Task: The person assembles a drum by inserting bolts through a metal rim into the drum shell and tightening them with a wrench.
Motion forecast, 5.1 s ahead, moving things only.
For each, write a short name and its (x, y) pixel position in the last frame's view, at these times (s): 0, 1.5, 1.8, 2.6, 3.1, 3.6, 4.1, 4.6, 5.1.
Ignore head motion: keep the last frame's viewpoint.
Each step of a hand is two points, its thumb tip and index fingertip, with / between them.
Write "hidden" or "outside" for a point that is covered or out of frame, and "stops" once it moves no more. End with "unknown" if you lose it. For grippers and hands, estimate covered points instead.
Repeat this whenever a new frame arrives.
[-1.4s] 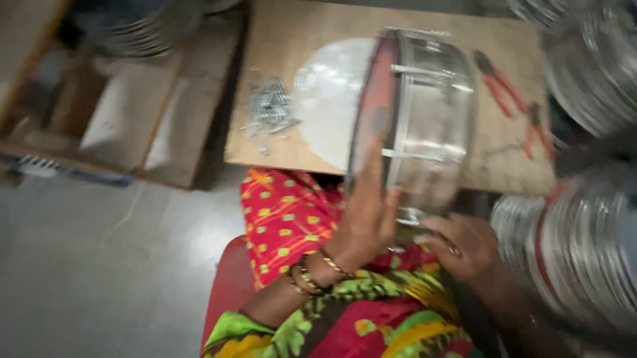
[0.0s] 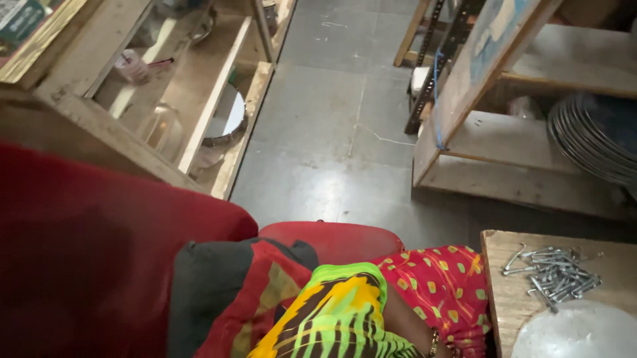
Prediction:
steel drum with red head: hidden hidden (605, 345) outside outside outside outside outside outside
left hand: (451, 295)/(457, 240) (354, 195)/(334, 158) (486, 271)/(493, 223) outside outside outside outside outside outside
right hand: (529, 330)/(535, 320) (527, 282)/(527, 276) (575, 306)/(576, 301) outside outside outside outside outside outside

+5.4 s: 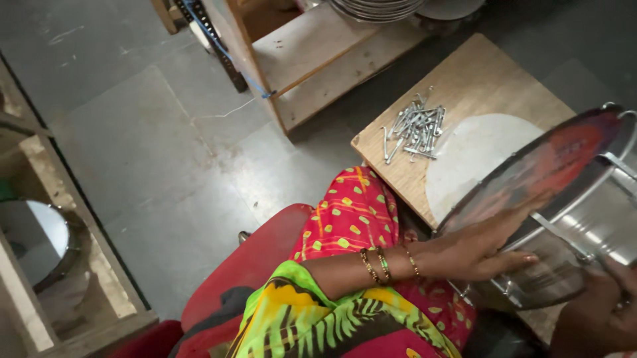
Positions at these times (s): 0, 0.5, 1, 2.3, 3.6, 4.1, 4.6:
steel drum with red head: (552, 207) (575, 218) (588, 233) (620, 253) (624, 238) (628, 235) (627, 254)
long steel wrench: hidden hidden hidden outside outside outside (623, 338)
left hand: (533, 265)/(539, 197) (558, 238)/(560, 162) (555, 226)/(566, 165) (572, 286)/(596, 234) (584, 249)/(594, 194) (589, 246)/(597, 192) (578, 275)/(606, 218)
right hand: (593, 281)/(589, 267) (562, 284)/(558, 281) (577, 324)/(580, 308) outside outside outside outside

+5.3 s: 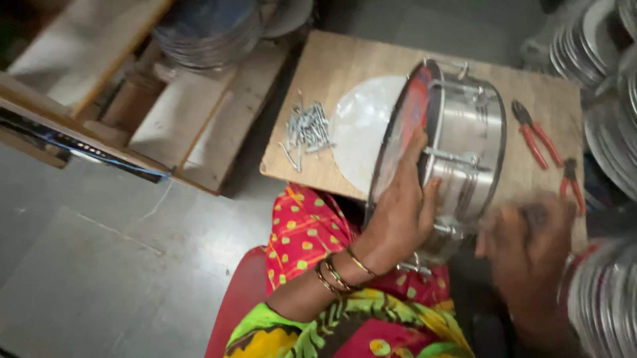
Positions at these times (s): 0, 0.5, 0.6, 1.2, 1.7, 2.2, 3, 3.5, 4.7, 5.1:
steel drum with red head: (440, 159) (447, 153) (448, 146) (457, 157) (454, 152) (426, 159) (441, 136) (441, 147) (457, 146) (465, 157)
long steel wrench: (498, 225) (492, 251) (482, 250) (515, 222) (490, 250) (499, 202) (490, 224) (506, 226) (488, 247) (503, 214)
left hand: (437, 180)/(414, 131) (432, 171)/(413, 126) (433, 167)/(415, 121) (443, 187)/(430, 138) (441, 178)/(423, 130) (426, 168)/(404, 123) (427, 157)/(406, 112) (428, 164)/(409, 118) (445, 170)/(427, 125) (448, 182)/(432, 135)
right hand: (505, 208)/(518, 204) (501, 292)/(508, 279) (476, 279)/(491, 271) (538, 210)/(546, 196) (505, 255)/(529, 254) (530, 186)/(526, 184) (490, 239)/(513, 231) (520, 237)/(546, 223) (474, 271)/(501, 261) (511, 194)/(516, 179)

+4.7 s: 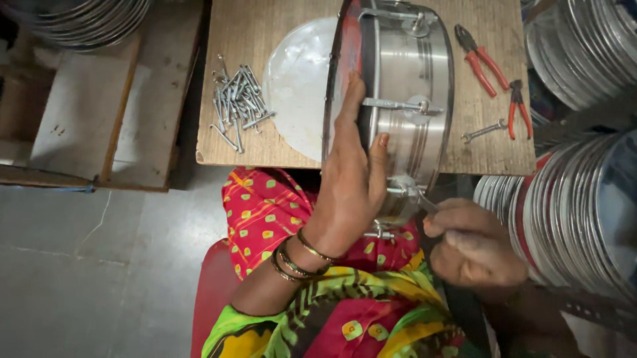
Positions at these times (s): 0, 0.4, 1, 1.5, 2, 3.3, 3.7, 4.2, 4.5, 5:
steel drum with red head: (390, 107) (401, 118) (398, 112) (393, 117) (392, 114) (382, 126) (379, 134) (379, 131) (384, 140) (389, 132)
long steel wrench: (440, 214) (452, 173) (452, 207) (465, 193) (449, 199) (444, 189) (469, 198) (448, 203) (447, 139) (455, 218)
left hand: (382, 138)/(350, 87) (388, 151)/(359, 98) (386, 144)/(359, 90) (377, 144)/(348, 92) (381, 143)/(352, 90) (368, 170)/(337, 118) (361, 190)/(329, 138) (364, 201)/(336, 152) (373, 208)/(345, 159) (376, 212)/(352, 165)
right hand: (430, 240)/(454, 230) (457, 150)/(461, 131) (455, 201)/(479, 192) (481, 183)/(492, 166) (491, 218)/(474, 180) (446, 176)/(454, 158) (522, 230)/(498, 202) (486, 206)/(461, 192) (457, 97)/(451, 76) (474, 263)/(474, 255)

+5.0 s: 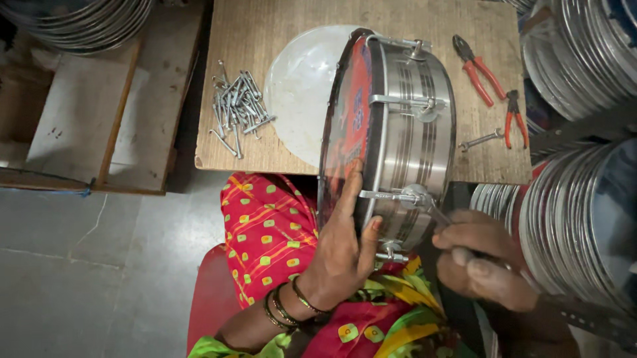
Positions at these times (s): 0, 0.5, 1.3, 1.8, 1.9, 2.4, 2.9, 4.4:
steel drum with red head: (388, 142) (388, 147) (379, 138) (373, 131) (373, 131) (367, 137) (367, 133) (366, 128)
long steel wrench: (453, 229) (479, 172) (447, 150) (440, 207) (450, 182) (461, 175) (437, 152) (432, 200)
left hand: (374, 221)/(351, 174) (371, 214)/(342, 161) (364, 208)/(333, 157) (357, 203)/(327, 154) (356, 206)/(328, 156) (351, 199)/(318, 149) (358, 207)/(329, 159) (353, 203)/(323, 154)
right hand: (471, 275)/(471, 266) (524, 139)/(537, 107) (473, 106)/(478, 80) (486, 240)/(465, 226) (470, 186)/(472, 164) (514, 167)/(521, 138) (442, 119)/(449, 87) (452, 206)/(457, 186)

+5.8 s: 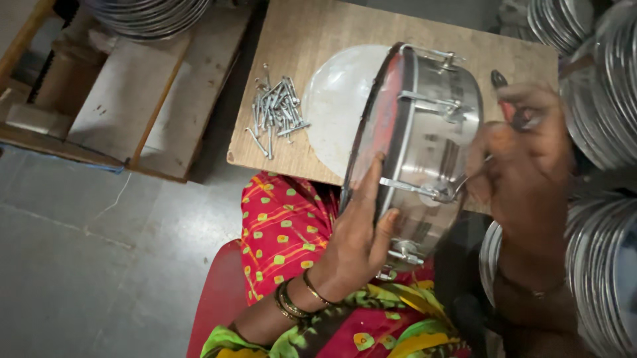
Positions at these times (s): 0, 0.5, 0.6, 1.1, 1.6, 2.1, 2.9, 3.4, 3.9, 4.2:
steel drum with red head: (413, 156) (401, 162) (399, 158) (403, 162) (401, 152) (404, 166) (407, 165) (409, 158) stops
long steel wrench: (483, 164) (467, 221) (474, 214) (496, 179) (472, 204) (494, 186) (479, 159) (474, 226) (489, 166) (508, 213)
right hand: (507, 133)/(509, 108) (479, 221)/(491, 235) (490, 198)/(509, 199) (531, 143)/(550, 117) (479, 201)/(502, 189) (531, 158)/(558, 139) (479, 136)/(490, 95) (489, 231)/(486, 228) (490, 135)/(502, 104) (535, 193)/(568, 168)

